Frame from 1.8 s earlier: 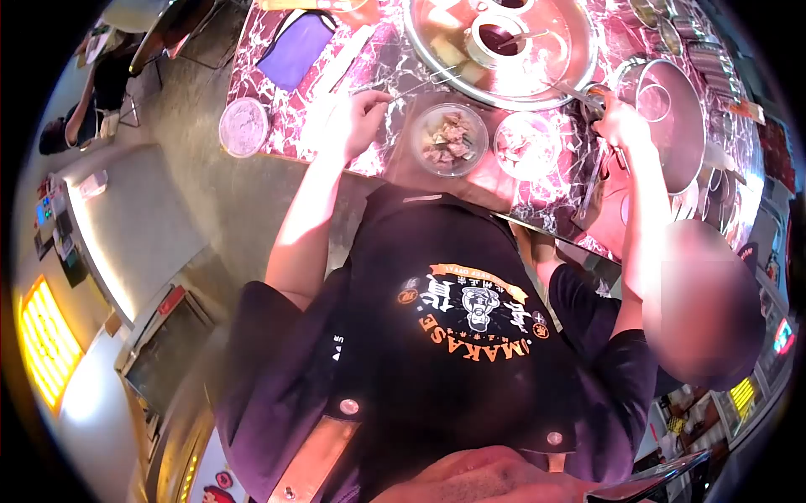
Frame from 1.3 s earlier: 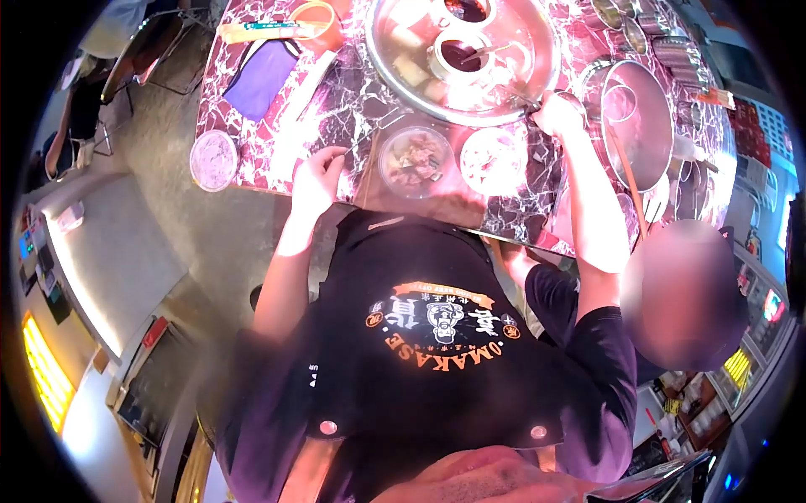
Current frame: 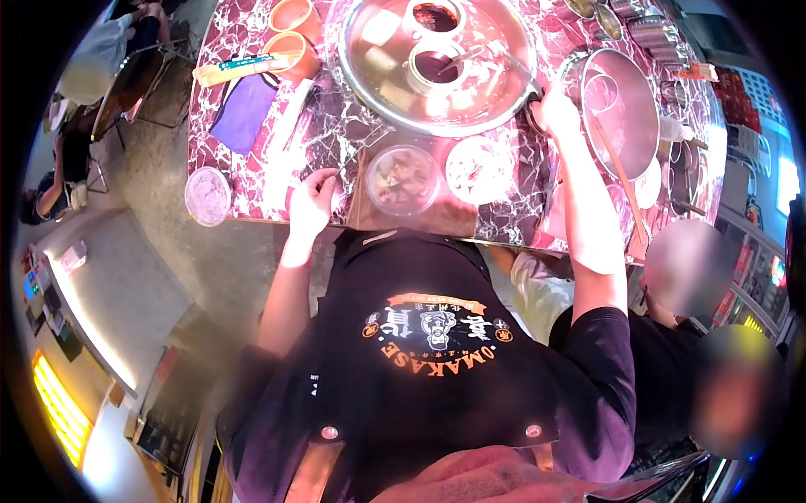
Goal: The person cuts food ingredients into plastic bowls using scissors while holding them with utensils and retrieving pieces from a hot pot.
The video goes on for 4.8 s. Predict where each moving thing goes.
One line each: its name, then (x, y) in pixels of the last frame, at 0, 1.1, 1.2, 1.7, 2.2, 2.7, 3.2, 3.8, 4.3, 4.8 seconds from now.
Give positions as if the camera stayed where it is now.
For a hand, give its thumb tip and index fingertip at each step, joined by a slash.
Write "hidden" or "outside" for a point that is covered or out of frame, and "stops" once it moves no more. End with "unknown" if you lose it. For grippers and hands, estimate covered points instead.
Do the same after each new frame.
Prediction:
black-handled kitchen scissors: (530, 86) (518, 94) (519, 98) (508, 110) (510, 114) (497, 122) (444, 110) (487, 72) (488, 41) (482, 34)
thin metal fork: (351, 160) (350, 157) (351, 158) (351, 161) (353, 163) (349, 163) (343, 167) (359, 126) (363, 132) (365, 129)
left hand: (332, 180)/(335, 174) (335, 176)/(337, 169) (335, 176)/(338, 169) (335, 176)/(339, 168) (339, 179)/(341, 172) (335, 182)/(337, 176) (327, 186)/(331, 179) (348, 145)/(356, 150) (357, 145)/(360, 144) (358, 143)/(361, 144)
right hand: (534, 103)/(548, 93) (528, 117)/(537, 109) (529, 123)/(541, 111) (516, 130)/(529, 112) (532, 137)/(532, 118) (511, 133)/(516, 116) (468, 133)/(467, 109) (495, 86)/(502, 77) (492, 58)/(499, 54) (478, 47)/(486, 42)

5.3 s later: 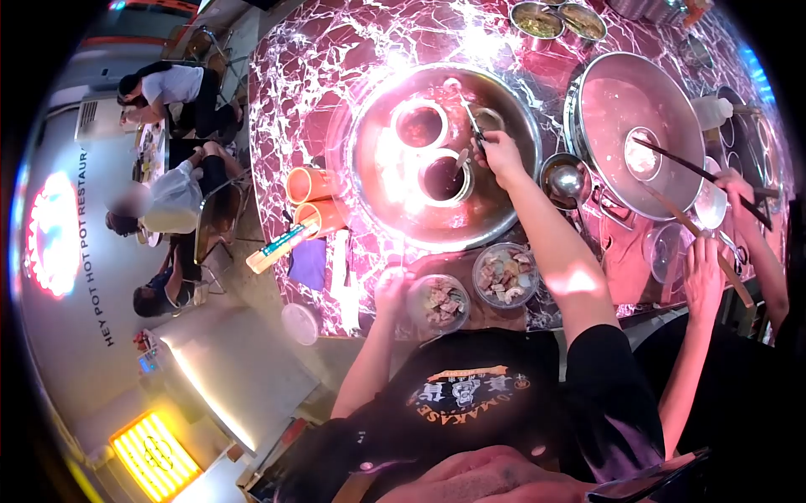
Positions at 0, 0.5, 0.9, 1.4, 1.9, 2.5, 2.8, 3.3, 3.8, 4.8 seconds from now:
black-handled kitchen scissors: (475, 127) (488, 128) (491, 124) (471, 129) (470, 124) (472, 129) (478, 131) (517, 175) (507, 163) (508, 161)
right hand: (475, 139)/(478, 140) (488, 145)/(507, 138) (493, 147)/(514, 132) (477, 148)/(490, 128) (474, 132)/(476, 133) (476, 138)/(476, 134) (487, 142)/(487, 135) (526, 192)/(524, 183) (513, 172)/(537, 144) (512, 169)/(524, 155)

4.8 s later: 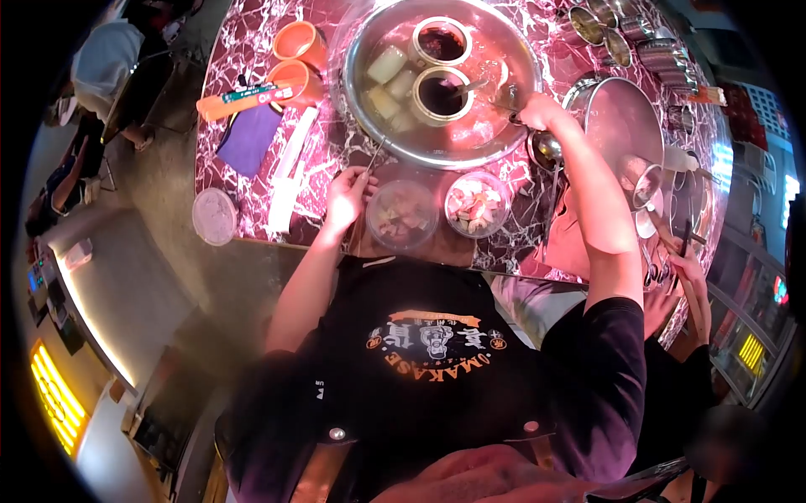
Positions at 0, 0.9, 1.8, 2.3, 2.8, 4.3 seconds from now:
black-handled kitchen scissors: (510, 108) (507, 140) (534, 164) (536, 135) (514, 121) (542, 127)
right hand: (514, 116)/(525, 110) (508, 136)/(507, 141) (529, 165)/(527, 165) (540, 149)/(548, 137) (509, 121)/(517, 122) (545, 133)/(547, 130)

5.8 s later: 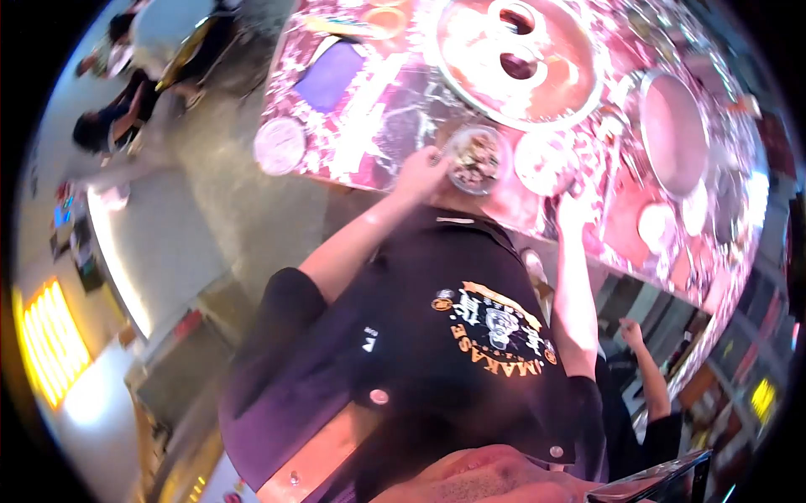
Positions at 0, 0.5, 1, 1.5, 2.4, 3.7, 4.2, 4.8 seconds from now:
black-handled kitchen scissors: (574, 184) (607, 239) (653, 347) (651, 380) (722, 301) (721, 319) stops
thin metal fork: (451, 136) hidden hidden hidden (733, 253) (724, 264) (712, 274) hidden
clear plastic bowl of chopped meat: (476, 160) (488, 158) (633, 285) (694, 316) (720, 290) stops
clear plastic bowl of chopped meat: (545, 162) (588, 214) (657, 324) (658, 357) (724, 292) stops
left hand: (450, 158)/(440, 155) (449, 155)/(451, 154) (623, 268)/(621, 271) (695, 309)/(690, 309) (728, 262)/(727, 253) (716, 274)/(713, 272) (711, 280)/(706, 277) (715, 270)/(711, 267)
right hand: (572, 189)/(586, 172) (602, 237)/(612, 232) (646, 338)/(654, 344) (647, 369)/(649, 374) (720, 300)/(723, 295) (717, 319)/(721, 316) (714, 318)/(718, 315) (708, 322)/(714, 316)

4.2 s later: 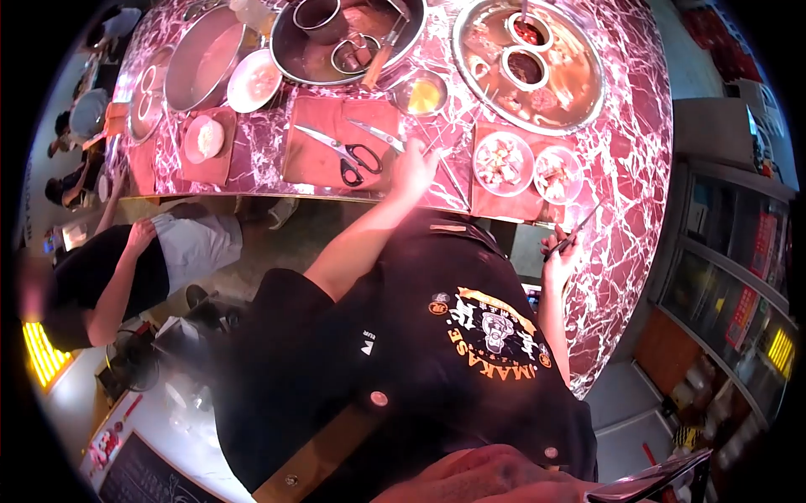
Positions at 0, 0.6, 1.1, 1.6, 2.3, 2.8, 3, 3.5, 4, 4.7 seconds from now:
black-handled kitchen scissors: (570, 235) (559, 233) (523, 225) (539, 228) (616, 89) (611, 80) (616, 84) (629, 95) (636, 90) (634, 85)
thin metal fork: (436, 140) hidden hidden hidden hidden (556, 79) (571, 73) (579, 78) stops
left hand: (440, 150)/(421, 151) (449, 130)/(442, 131) (434, 136)/(432, 135) (394, 119)/(393, 119) (404, 133)/(402, 123) (538, 82)/(538, 80) (557, 78)/(556, 78) (572, 84)/(574, 85) (576, 85)/(577, 84) (573, 78)/(576, 76)
right hand: (551, 236)/(571, 230) (534, 245)/(555, 232) (502, 239)/(523, 224) (517, 244)/(539, 228) (621, 109)/(625, 98) (627, 93)/(618, 72) (635, 99)/(626, 86) (644, 120)/(638, 97) (653, 117)/(648, 93) (656, 105)/(641, 84)

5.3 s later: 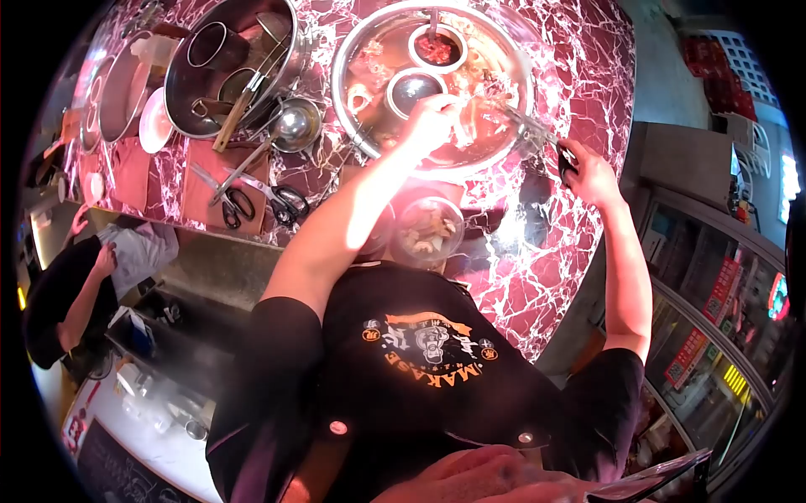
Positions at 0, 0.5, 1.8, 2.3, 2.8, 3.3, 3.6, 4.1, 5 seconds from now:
black-handled kitchen scissors: (548, 137) (438, 216) (392, 279) (390, 290) (392, 286) (392, 291) (377, 269) (418, 278) (509, 173)
thin metal fork: (471, 99) (365, 181) (333, 233) (333, 237) (328, 237) (325, 235) (329, 243) (294, 230) hidden
left hand: (460, 107)/(466, 104) (343, 197)/(353, 187) (318, 244)/(328, 240) (319, 247)/(327, 240) (311, 246)/(317, 234) (304, 245)/(310, 234) (308, 253)/(313, 247) (269, 247)/(275, 237) (380, 192)/(384, 184)
right hand: (573, 171)/(564, 140) (445, 247)/(450, 206) (400, 312)/(406, 289) (392, 321)/(404, 295) (396, 317)/(408, 290) (399, 328)/(410, 297) (391, 301)/(388, 276) (427, 304)/(430, 278) (531, 194)/(515, 173)

